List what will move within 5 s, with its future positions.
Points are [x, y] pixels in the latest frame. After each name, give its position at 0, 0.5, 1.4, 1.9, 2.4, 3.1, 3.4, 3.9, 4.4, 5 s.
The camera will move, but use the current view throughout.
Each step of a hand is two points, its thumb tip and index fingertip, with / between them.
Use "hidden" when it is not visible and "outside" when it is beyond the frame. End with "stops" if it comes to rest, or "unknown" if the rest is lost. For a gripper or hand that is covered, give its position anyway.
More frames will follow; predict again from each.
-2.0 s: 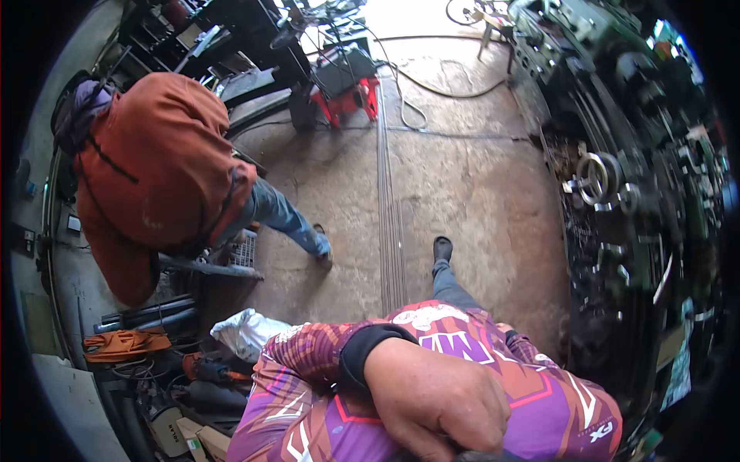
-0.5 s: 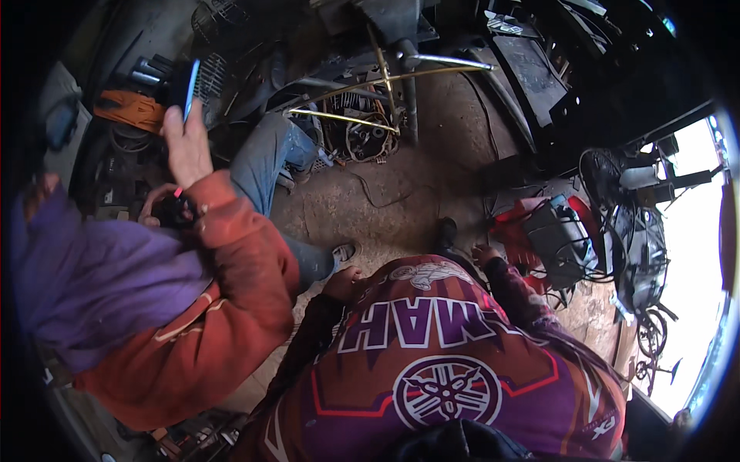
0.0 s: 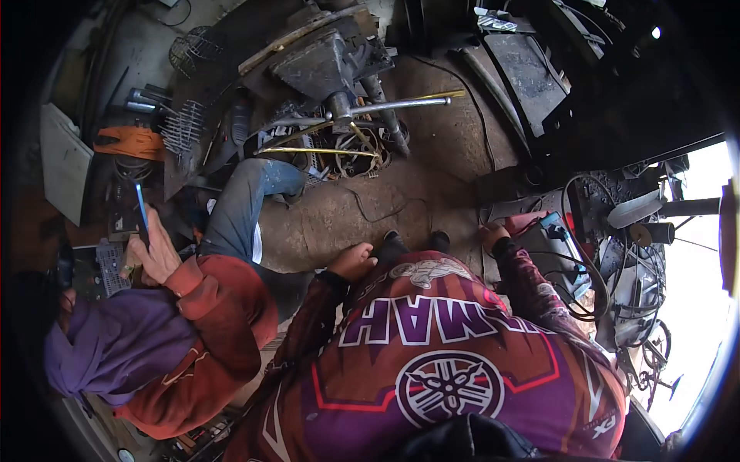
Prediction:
steel tap wrench with tap: hidden [202, 152] [202, 152] [218, 141] [169, 97] [242, 14] [252, 26] [248, 32] [246, 33] [255, 31]
left hand: [376, 260]/[371, 249] [251, 136]/[249, 132] [209, 144]/[205, 142] [223, 147]/[217, 145] [170, 116]/[180, 98] [247, 74]/[252, 47] [221, 64]/[225, 45] [234, 59]/[244, 47] [238, 51]/[248, 39] [240, 49]/[251, 38]
right hand: [477, 234]/[475, 227] [493, 281]/[494, 279] [468, 242]/[465, 233] [437, 211]/[442, 214] [299, 148]/[310, 127] [267, 13]/[275, 9] [277, 31]/[280, 13] [287, 33]/[286, 16] [273, 37]/[285, 20] [291, 27]/[300, 17]

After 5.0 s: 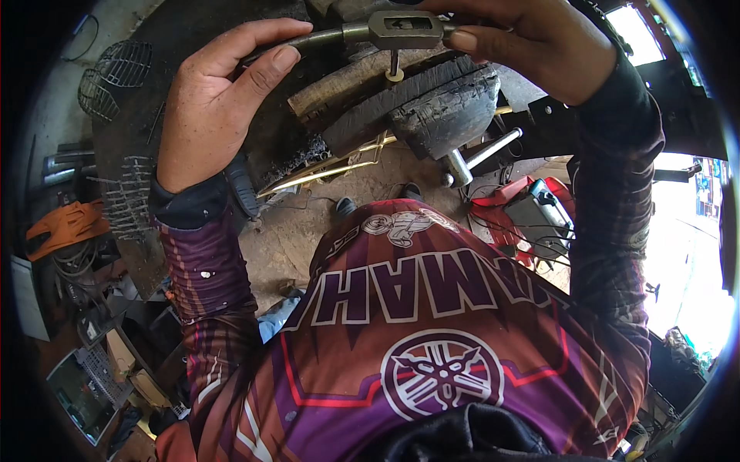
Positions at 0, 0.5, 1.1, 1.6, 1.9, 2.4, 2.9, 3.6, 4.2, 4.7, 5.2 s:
steel tap wrench with tap: [405, 29] [404, 30] [404, 36] [407, 32] [405, 31] [408, 38] [404, 39] [401, 40] [401, 41] [377, 38] [378, 39]
left hand: [292, 53]/[304, 29] [350, 43]/[354, 12] [344, 52]/[362, 16] [387, 48]/[399, 3] [383, 48]/[400, 4] [382, 58]/outside [304, 8]/outside outside [520, 166]/[463, 32] [417, 131]/[423, 76] [347, 114]/[358, 64]
right hand: [457, 42]/[429, 13] [472, 44]/[449, 26] [475, 58]/[453, 34] [474, 55]/[453, 37] [468, 59]/[449, 42] [470, 70]/[446, 35] [493, 69]/[453, 75] [461, 107]/[425, 87] [500, 19]/[463, 34] outside outside

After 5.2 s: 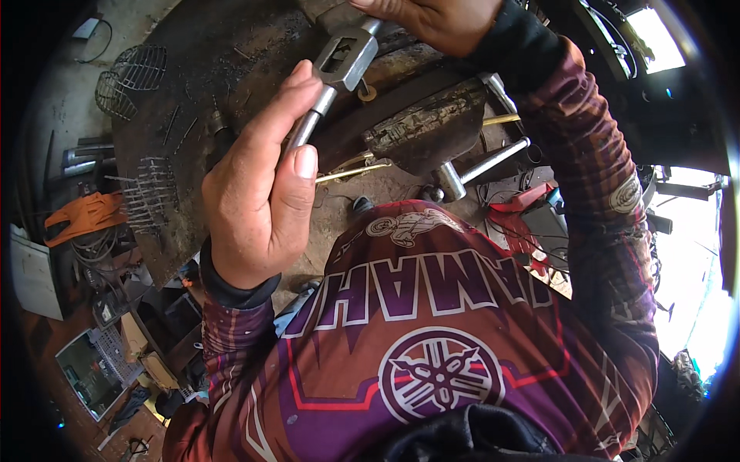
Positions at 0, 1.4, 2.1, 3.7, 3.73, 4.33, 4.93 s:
left hand: [306, 144]/[316, 92] [321, 87]/[326, 33] [312, 74]/[333, 26] [341, 73]/[301, 34] [351, 67]/[316, 32] [352, 51]/[358, 24] [280, 86]/[260, 23]
right hand: outside/[374, 7] [403, 46]/[425, 39] [442, 62]/[446, 58] [444, 99]/[421, 72] [445, 99]/[421, 72] [409, 145]/[405, 101] [375, 76]/[307, 77]

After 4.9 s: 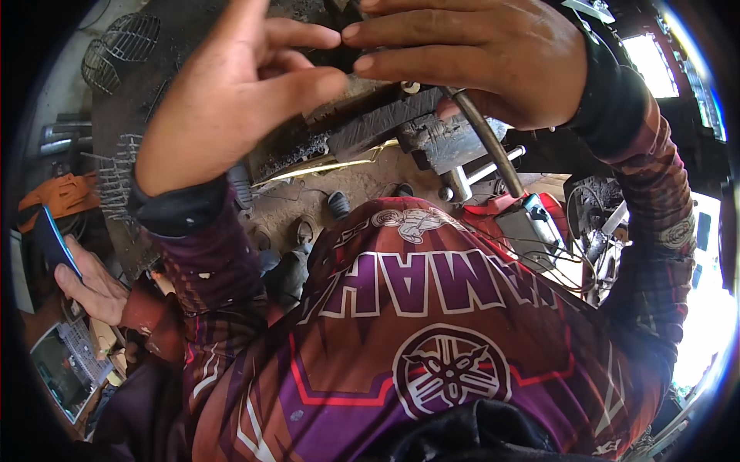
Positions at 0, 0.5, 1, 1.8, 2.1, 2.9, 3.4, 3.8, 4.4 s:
steel tap wrench with tap: [416, 58] [436, 64] [428, 45] [430, 48] [437, 45] [441, 12] outside [422, 37] [427, 39]
left hand: [354, 56]/outside [294, 73]/[255, 6] [447, 193]/[390, 40] [383, 149]/[408, 61] [361, 123]/[400, 53] [434, 82]/[415, 67] [442, 66]/[416, 57] [416, 58]/[412, 13] [424, 71]/[426, 14]
right hand: [433, 72]/[374, 55] [424, 61]/[411, 50] [452, 78]/[405, 24] [459, 83]/[413, 22] [457, 79]/[425, 19] [493, 57]/[467, 13] [494, 45]/[478, 14] [451, 49]/[445, 32] [464, 54]/[469, 49]

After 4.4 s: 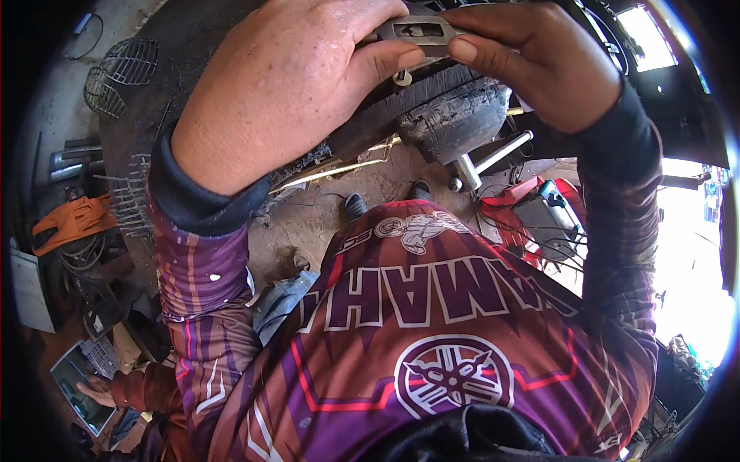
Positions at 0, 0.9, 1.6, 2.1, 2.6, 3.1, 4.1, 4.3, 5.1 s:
steel tap wrench with tap: [416, 33] [419, 51] [432, 39] [423, 40] [409, 33] [392, 38] [408, 40] [407, 46] [447, 48]
left hand: [417, 69]/[411, 6] [399, 71]/[411, 19] outside/[341, 5] outside outside outside [255, 70]/[225, 28] [266, 65]/[232, 15] [247, 81]/[243, 28]
right hand: [459, 45]/[464, 38] [464, 57]/[436, 40] [484, 112]/[443, 71] [483, 59]/[431, 44] [488, 70]/[432, 28] [437, 78]/[410, 32] [392, 37]/[365, 24] [393, 32]/[375, 19] [451, 50]/[444, 32]

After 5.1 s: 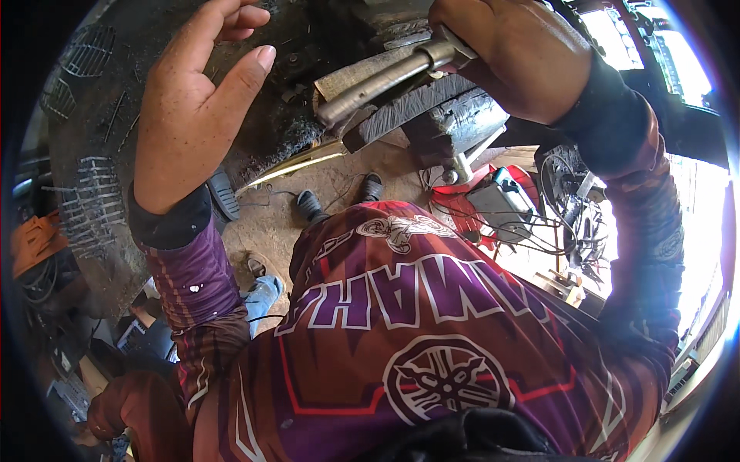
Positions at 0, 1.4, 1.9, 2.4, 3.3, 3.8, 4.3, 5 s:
steel tap wrench with tap: [465, 44] [462, 50] [497, 68] [470, 47] [461, 36] [462, 34] [476, 36] [465, 43]
left hand: [261, 47]/outside [334, 3]/outside [422, 31]/outside [258, 56]/[257, 2] [241, 73]/[245, 20] [251, 61]/[250, 4] [335, 48]/[338, 27] outside
right hand: [467, 46]/[465, 30] [430, 81]/[434, 65] [492, 22]/outside [442, 55]/[438, 45] [461, 90]/[420, 16] [418, 58]/[475, 45] [487, 61]/[466, 28] [524, 70]/[494, 43]

